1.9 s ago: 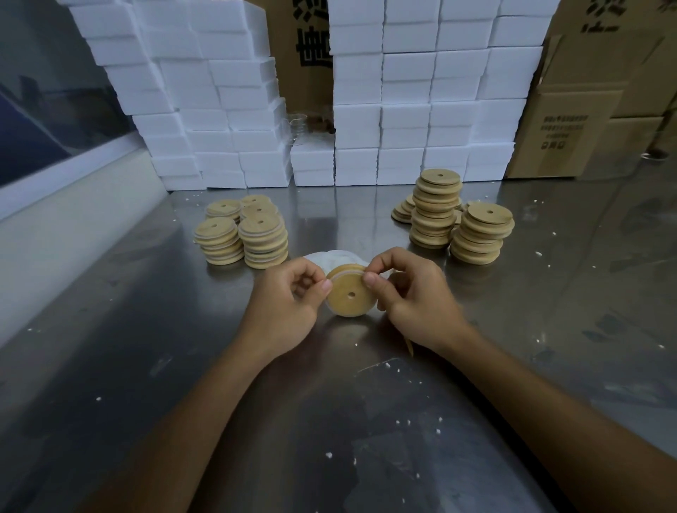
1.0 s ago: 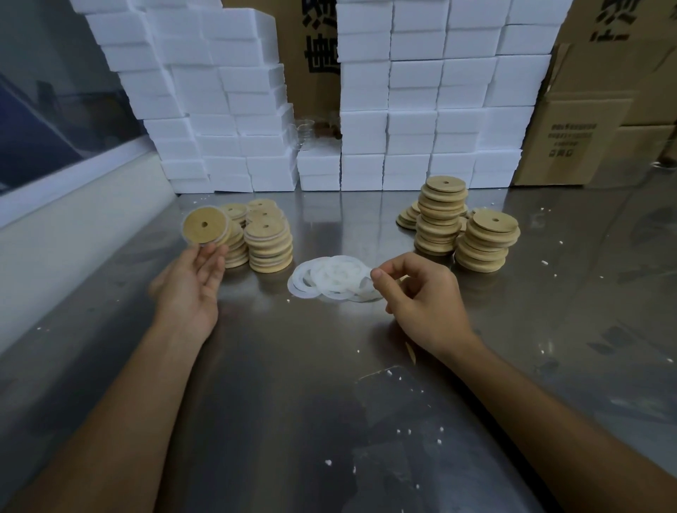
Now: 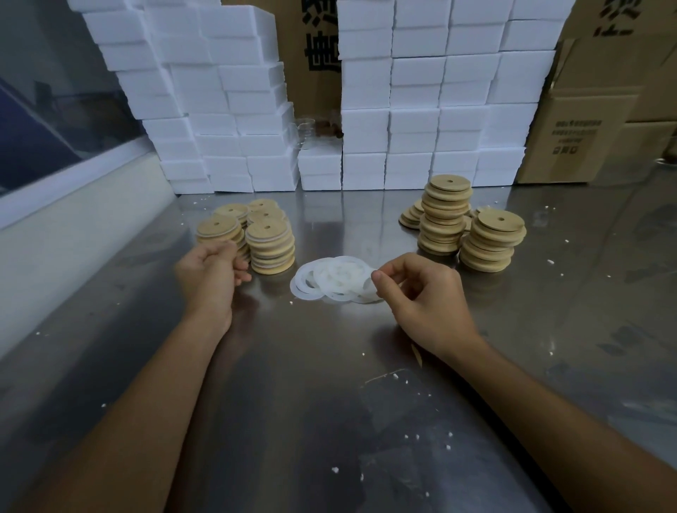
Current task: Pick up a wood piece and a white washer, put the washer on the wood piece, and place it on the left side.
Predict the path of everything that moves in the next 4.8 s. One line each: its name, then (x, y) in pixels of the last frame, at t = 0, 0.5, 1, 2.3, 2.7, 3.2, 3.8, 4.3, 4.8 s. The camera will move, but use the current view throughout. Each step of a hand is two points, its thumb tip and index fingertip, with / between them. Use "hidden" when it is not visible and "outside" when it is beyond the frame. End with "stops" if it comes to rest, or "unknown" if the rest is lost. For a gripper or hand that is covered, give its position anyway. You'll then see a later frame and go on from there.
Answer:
round wooden disc: hidden (420, 278) (408, 283) (382, 274) (372, 284) (365, 286) stops
left hand: (230, 247)/(235, 249) (350, 297)/(347, 279) (357, 295)/(362, 295) (331, 274)/(340, 272) (365, 282)/(363, 276) (346, 280)/(353, 278) (346, 278)/(344, 273) (338, 279)/(343, 278) (338, 282)/(343, 279)
right hand: (376, 274)/(377, 281) (406, 277)/(411, 248) (387, 289)/(410, 259) (362, 288)/(366, 279) (368, 283)/(365, 285) (375, 280)/(369, 277) (378, 279)/(376, 267) (377, 280)/(377, 274) (374, 281)/(374, 276)

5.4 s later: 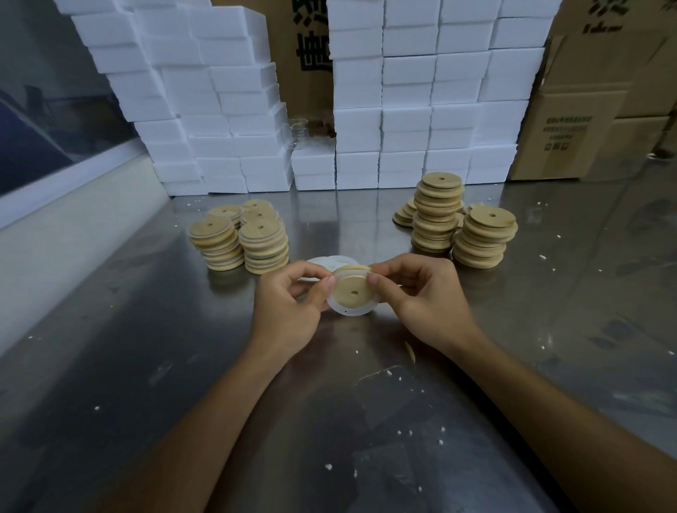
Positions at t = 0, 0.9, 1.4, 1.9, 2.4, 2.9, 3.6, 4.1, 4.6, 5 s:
white ring washer: (353, 294) (350, 296) (345, 298) (342, 295) (342, 296) (349, 297) (347, 297) (346, 295) (355, 282) (355, 280)
left hand: (331, 279)/(334, 280) (332, 285)/(333, 282) (336, 285)/(334, 284) (327, 285)/(326, 285) (320, 288)/(319, 285) (336, 291)/(338, 287) (332, 286)/(331, 286) (332, 286)/(331, 285) (337, 281)/(339, 281) (341, 274)/(341, 275)
right hand: (372, 278)/(369, 274) (370, 285)/(363, 278) (365, 288)/(362, 279) (365, 292)/(365, 288) (366, 302)/(367, 301) (363, 303)/(364, 300) (363, 300)/(365, 296) (363, 299)/(366, 293) (375, 272)/(373, 267) (373, 267)/(375, 262)

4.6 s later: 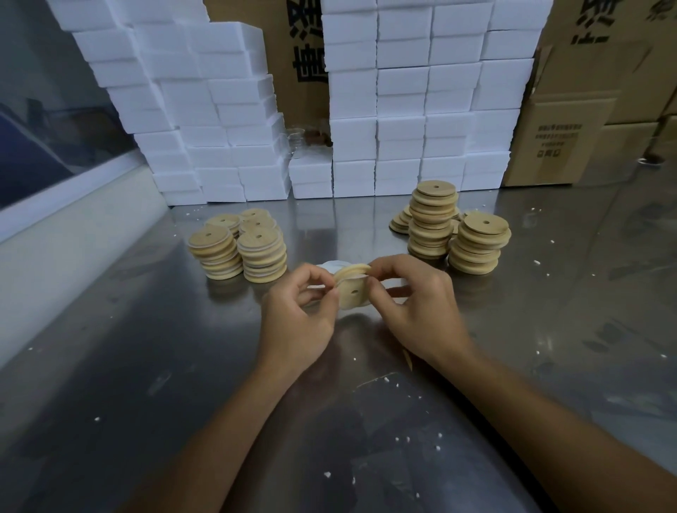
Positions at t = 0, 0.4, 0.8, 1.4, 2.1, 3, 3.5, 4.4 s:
round wooden disc: (352, 287) (352, 285) (345, 289) (348, 286) (341, 286) (347, 291) (347, 300) (356, 295)
left hand: (335, 289)/(336, 289) (338, 283)/(338, 283) (330, 284)/(331, 285) (331, 284)/(331, 280) (319, 279)/(318, 282) (335, 284)/(337, 286) (330, 293)/(334, 292) (328, 293)/(332, 292)
right hand: (371, 279)/(370, 275) (370, 275)/(372, 270) (369, 282)/(366, 276) (367, 278)/(364, 272) (365, 283)/(362, 277) (362, 290)/(359, 285) (364, 290)/(359, 288) (366, 281)/(361, 270)

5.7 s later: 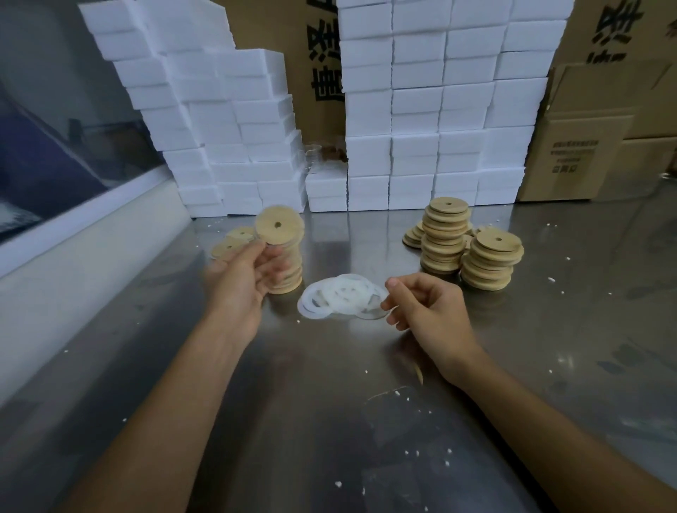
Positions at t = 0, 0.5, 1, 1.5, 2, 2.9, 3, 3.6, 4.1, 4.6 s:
round wooden disc: (497, 242) (497, 242) (497, 242) (497, 242) (496, 247) (419, 269) (415, 272) (376, 308) (368, 306) (366, 307)
white ring washer: hidden hidden hidden hidden hidden (341, 300) (346, 299) (372, 314) (367, 310) (365, 311)
left hand: (264, 242)/(270, 244) (258, 263)/(263, 262) (328, 300)/(334, 300) (338, 312)/(341, 298) (337, 308)/(337, 291) (318, 290)/(321, 295) (323, 285)/(328, 290) (355, 295)/(359, 299) (347, 294)/(356, 294) (344, 295)/(349, 294)
right hand: (390, 281)/(385, 289) (391, 283)/(386, 294) (407, 275)/(403, 283) (465, 259)/(503, 224) (499, 266)/(503, 234) (421, 284)/(420, 251) (418, 274)/(416, 253) (383, 288)/(379, 294) stops

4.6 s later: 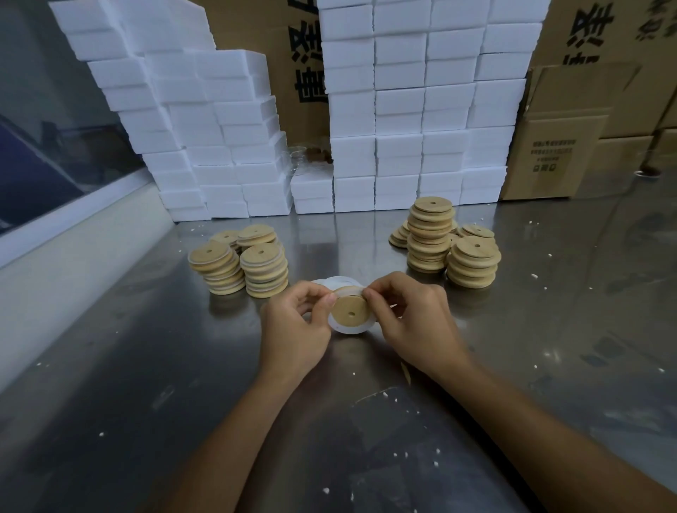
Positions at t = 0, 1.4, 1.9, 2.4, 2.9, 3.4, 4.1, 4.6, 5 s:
left hand: (331, 296)/(335, 295) (328, 315)/(328, 312) (332, 302)/(337, 301) (329, 304)/(330, 302) (321, 304)/(322, 304) (339, 303)/(341, 304) (334, 308)/(334, 307) (323, 305)/(323, 301) (320, 305)/(322, 304)
right hand: (367, 292)/(367, 292) (372, 298)/(368, 293) (363, 303)/(361, 297) (367, 310)/(366, 302) (366, 310)/(368, 307) (359, 309)/(357, 305) (362, 317)/(364, 315) (358, 311)/(357, 309) (361, 309)/(361, 306)

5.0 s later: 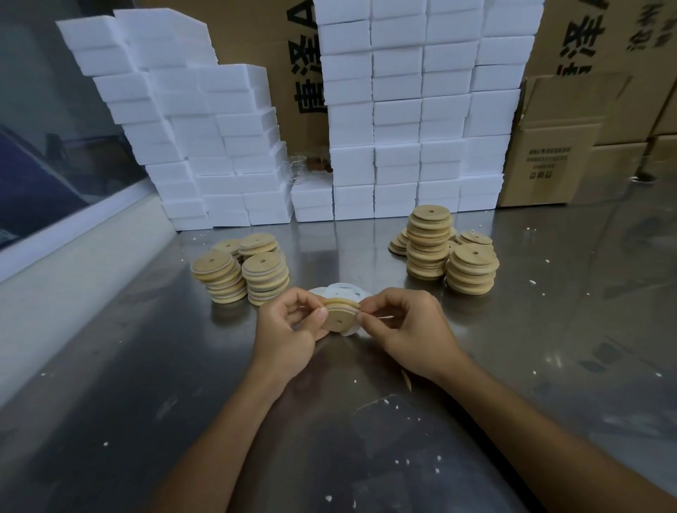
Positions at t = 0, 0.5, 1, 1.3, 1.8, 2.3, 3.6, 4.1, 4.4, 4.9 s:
round wooden disc: (340, 315) (356, 310) (353, 313) (349, 311) (353, 297) (298, 255) (258, 251) stops
white ring washer: (340, 318) (356, 311) (353, 314) (349, 312) (352, 298) hidden hidden hidden hidden hidden
round wooden disc: (473, 256) (473, 256) (473, 256) (473, 256) (473, 256) (473, 256) (473, 256) (472, 258) (476, 255) (407, 257)
left hand: (321, 313)/(323, 312) (342, 308)/(342, 306) (335, 307)/(337, 303) (327, 310)/(330, 309) (329, 306)/(331, 314) (280, 272)/(286, 277) (270, 289)/(274, 287) (282, 298)/(287, 297) (312, 309)/(312, 302) (328, 318)/(331, 324)
right hand: (361, 316)/(361, 314) (371, 301)/(365, 297) (371, 303)/(366, 301) (367, 307)/(367, 304) (372, 295)/(375, 290) (381, 292)/(378, 298) (445, 267)/(457, 253) (454, 273)/(475, 248) (478, 271)/(482, 251) (406, 265)/(406, 247)

